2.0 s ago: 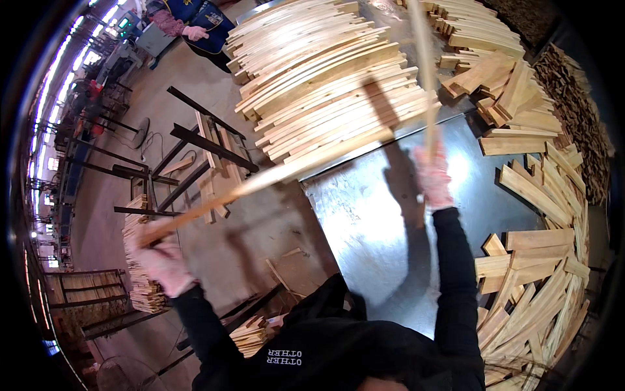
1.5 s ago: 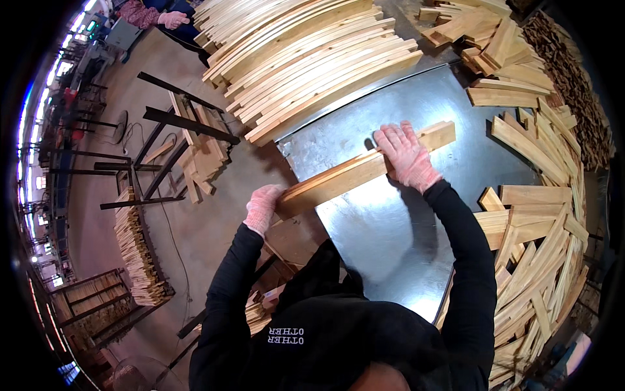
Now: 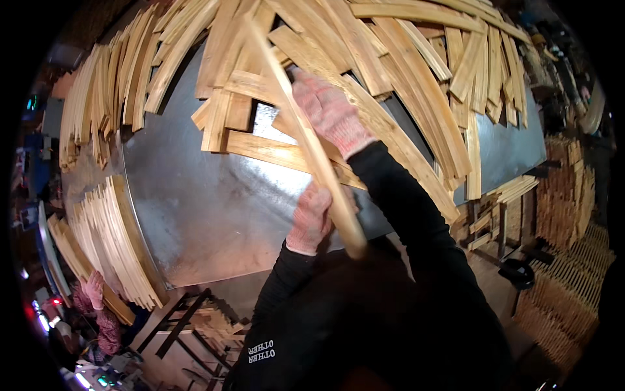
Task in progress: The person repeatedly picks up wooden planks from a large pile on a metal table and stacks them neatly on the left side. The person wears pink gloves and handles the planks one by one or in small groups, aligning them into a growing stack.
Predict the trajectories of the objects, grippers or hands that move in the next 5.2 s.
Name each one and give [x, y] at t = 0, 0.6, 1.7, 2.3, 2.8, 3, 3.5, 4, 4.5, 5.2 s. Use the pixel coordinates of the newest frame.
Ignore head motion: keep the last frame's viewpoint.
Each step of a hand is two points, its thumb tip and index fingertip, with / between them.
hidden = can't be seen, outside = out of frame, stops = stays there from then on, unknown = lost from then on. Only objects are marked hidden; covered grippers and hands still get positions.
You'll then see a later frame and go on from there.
bunch of curved wooden planks: [305, 137] [316, 162] [283, 206] [269, 214] [262, 214] [248, 216] [193, 207] [202, 211] [189, 218] [189, 218]
brownish wooden plank: hidden hidden [321, 148] [274, 221] [257, 221] [240, 222] hidden hidden hidden hidden
yellowish wooden plank: hidden hidden [293, 156] [281, 164] [283, 206] [267, 206] [202, 208] [216, 213] hidden hidden
curved knotty wooden plank: hidden [382, 140] [315, 108] [315, 108] [315, 108] [299, 98] [223, 210] [234, 205] [248, 181] [254, 155]
pale curved wooden planks: hidden hidden hidden hidden hidden hidden [175, 211] [182, 215] [140, 228] [194, 200]
left hand: [321, 187]/[336, 172] [335, 178]/[329, 174] [294, 208]/[292, 203] [282, 215]/[285, 208] [281, 217]/[280, 211] [262, 217]/[260, 214] [204, 230]/[180, 236] [213, 253]/[200, 249] [186, 275]/[191, 278] [237, 259]/[224, 256]
right hand: [294, 108]/[303, 76] [391, 162]/[416, 132] [350, 191]/[360, 156] [321, 194]/[322, 162] [320, 170]/[317, 132] [338, 134]/[335, 108] [217, 236]/[226, 218] [214, 228]/[220, 198] [234, 194]/[230, 183] [243, 181]/[244, 178]

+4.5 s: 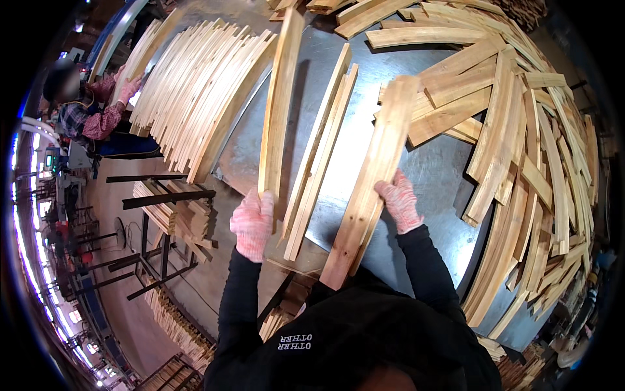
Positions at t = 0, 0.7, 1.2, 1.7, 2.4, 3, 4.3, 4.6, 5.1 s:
bunch of curved wooden planks: [320, 156] [320, 156] [320, 156] [332, 130] [322, 137] [277, 120] [212, 101] [201, 93] [201, 93]
curved knotty wooden plank: [376, 176] [394, 163] [357, 159] [350, 142] [330, 151] hidden hidden hidden hidden
pale curved wooden planks: [278, 112] [355, 155] [210, 89] [201, 97] [201, 97] [212, 91] [175, 80] [182, 82] [182, 82]
left hand: [269, 192]/[264, 195] [327, 226]/[314, 211] [197, 136]/[185, 134] [332, 206]/[307, 168] [285, 169]/[283, 167] [204, 141]/[182, 128] [168, 141]/[155, 134] [173, 120]/[161, 110] [365, 125]/[363, 110]
right hand: [377, 182]/[378, 169] [385, 178]/[382, 175] [342, 177]/[354, 171] [327, 155]/[351, 143] [303, 156]/[342, 138] [255, 145]/[275, 132] [200, 117]/[233, 101] [214, 107]/[224, 81] [405, 122]/[445, 136]

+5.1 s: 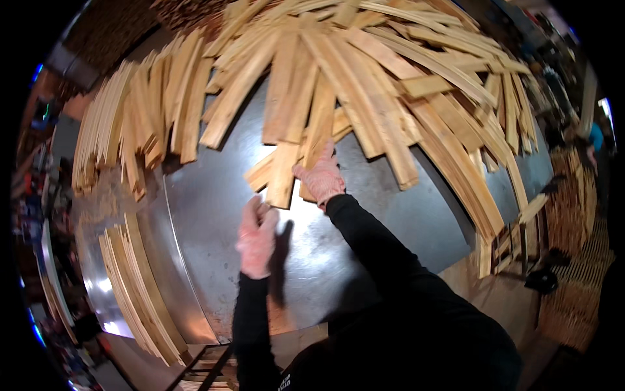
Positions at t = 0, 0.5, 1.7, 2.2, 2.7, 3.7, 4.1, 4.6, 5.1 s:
bundle of wooden planks: [319, 127] [374, 179] [349, 193] [378, 199] [318, 230] [257, 283] [247, 290] [206, 288] [150, 292]
broad wooden plank: [347, 88] [381, 98] [338, 201] [367, 207] [326, 232] hidden hidden hidden hidden
knotty wooden plank: hidden [368, 98] [368, 98] [327, 210] [265, 239] [259, 265] [259, 262] [231, 254] hidden
reddish wooden plank: hidden [472, 166] [472, 166] [472, 166] [424, 169] [276, 278] [260, 279] [222, 276] [163, 284]
left hand: [273, 212]/[261, 198] [367, 220]/[359, 220] [369, 215]/[359, 213] [370, 211]/[362, 208] [326, 258]/[304, 245] [281, 309]/[245, 310] [293, 320]/[252, 313] [233, 304]/[234, 299] [202, 332]/[178, 330]
right hand: [297, 170]/[336, 141] [385, 188]/[399, 155] [393, 205]/[405, 169] [440, 218]/[450, 187] [439, 208]/[425, 188] [292, 309]/[294, 294] [314, 291]/[308, 283] [233, 300]/[231, 259] [189, 312]/[192, 293]

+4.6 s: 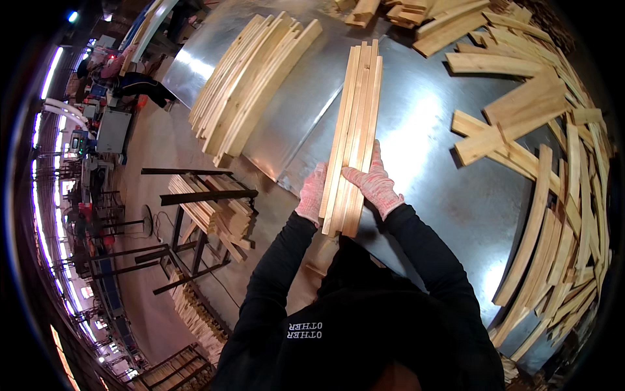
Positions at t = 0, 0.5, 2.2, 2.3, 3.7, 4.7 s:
bundle of wooden planks: [353, 137] [282, 92] [291, 97] stops
reddish wooden plank: [367, 145] [297, 101] hidden hidden hidden hidden
thick bundle of wooden planks: hidden hidden [519, 156] [519, 156] [432, 132] [419, 146]
tan curved wooden plank: [532, 225] [532, 225] [534, 254] [535, 258] [436, 137] [417, 144]
yellow knotty wooden plank: hidden hidden [527, 168] [527, 168] [527, 168] [439, 151]
golden wooden plank: hidden hidden [573, 114] [573, 114] [573, 114] [549, 95]
left hand: [332, 172]/[333, 169] [266, 162]/[247, 140] [505, 140]/[500, 110] [505, 142]/[496, 116] [407, 221]/[393, 189] [395, 224]/[380, 198]
right hand: [343, 169]/[369, 143] [282, 137]/[297, 128] [517, 284]/[533, 276] [517, 270]/[531, 263] [461, 146]/[467, 131] [488, 90]/[517, 100]

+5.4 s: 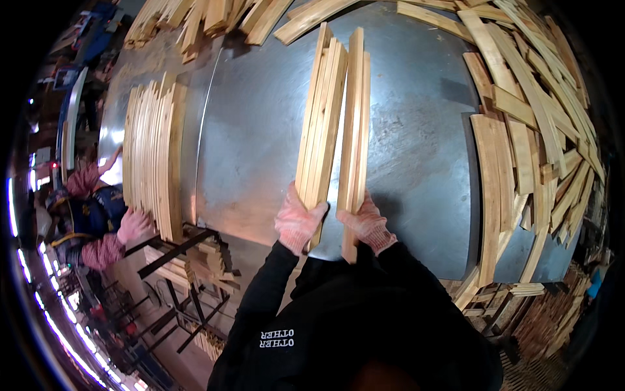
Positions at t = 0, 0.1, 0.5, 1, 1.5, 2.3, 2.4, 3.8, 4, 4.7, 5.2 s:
thick bundle of wooden planks: [320, 132] [315, 133] [302, 147] stops
yellow knotty wooden plank: [331, 132] [327, 137] [316, 150] [316, 150] hidden hidden hidden hidden hidden hidden hidden
tan wooden plank: [352, 122] [356, 124] [359, 126] [365, 119] [376, 100] outside outside hidden hidden hidden hidden
golden wooden plank: [361, 156] [370, 161] [381, 165] [386, 125] [392, 100] [381, 120] [364, 128] [408, 174] [413, 159] [334, 136] [324, 168]
reddish brown wooden plank: [487, 195] [487, 195] [487, 195] [487, 195] [487, 195] [487, 195] [487, 195] [458, 161] [425, 167] [349, 145] [343, 159]
pair of pale wooden planks: hidden hidden hidden hidden hidden hidden hidden [511, 247] [511, 247] [485, 263] [390, 193]
left hand: [321, 204]/[294, 183] [316, 203]/[288, 183] [366, 211]/[342, 183] [366, 204]/[374, 196] [377, 211]/[368, 188] [241, 73]/[227, 77] [258, 108]/[234, 102] [406, 208]/[400, 202] [423, 206]/[418, 198] [329, 208]/[315, 184] [361, 223]/[347, 203]
right hand: [346, 208]/[357, 189] [356, 209]/[356, 193] [381, 198]/[370, 189] [384, 166]/[397, 147] [372, 148]/[390, 125] [361, 177]/[362, 157] [343, 193]/[347, 171] [463, 210]/[471, 197] [458, 227]/[482, 215] [456, 285]/[441, 267] [388, 184]/[390, 179]

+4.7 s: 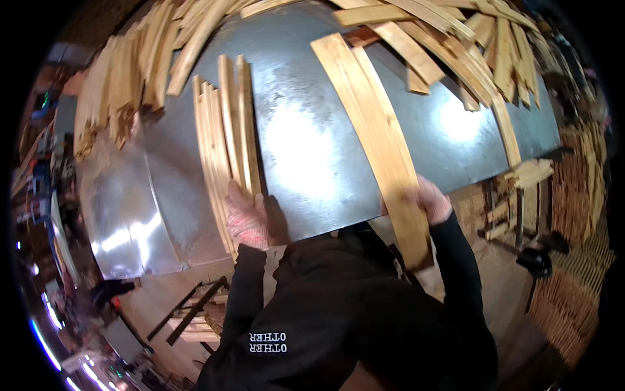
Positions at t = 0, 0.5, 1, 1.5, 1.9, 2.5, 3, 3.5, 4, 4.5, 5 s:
thick bundle of wooden planks: [217, 166] [217, 166] [239, 156] [243, 158] [202, 107] [237, 145] [207, 175] [197, 187] [185, 180] stops
golden wooden plank: [231, 137] [241, 167] hidden hidden hidden hidden hidden hidden hidden hidden hidden
reddish brown wooden plank: [248, 137] [251, 151] hidden hidden hidden hidden hidden hidden hidden hidden hidden
pair of pale wooden planks: [381, 142] [279, 149] [236, 156] [237, 149] [184, 105] [225, 139] [196, 179] [182, 197] hidden hidden hidden
flat yellow wooden plank: hidden hidden hidden hidden hidden hidden hidden hidden [350, 5] [359, 40] [318, 71]
left hand: [258, 195]/[232, 181] [293, 194]/[276, 185] [273, 209]/[220, 197] [235, 176]/[201, 166] [180, 100]/[170, 90] [235, 175]/[228, 168] [200, 217]/[202, 221] [188, 228]/[196, 227] [229, 159]/[225, 151] [363, 69]/[362, 73] [342, 103]/[343, 104]
right hand: [406, 196]/[386, 190] [297, 149]/[308, 146] [249, 159]/[272, 144] [245, 119]/[268, 103] [211, 95]/[226, 62] [297, 177]/[279, 145] [255, 223]/[243, 194] [221, 198]/[221, 171] [351, 31]/[365, 5] [385, 68]/[381, 53] [360, 92]/[362, 58]

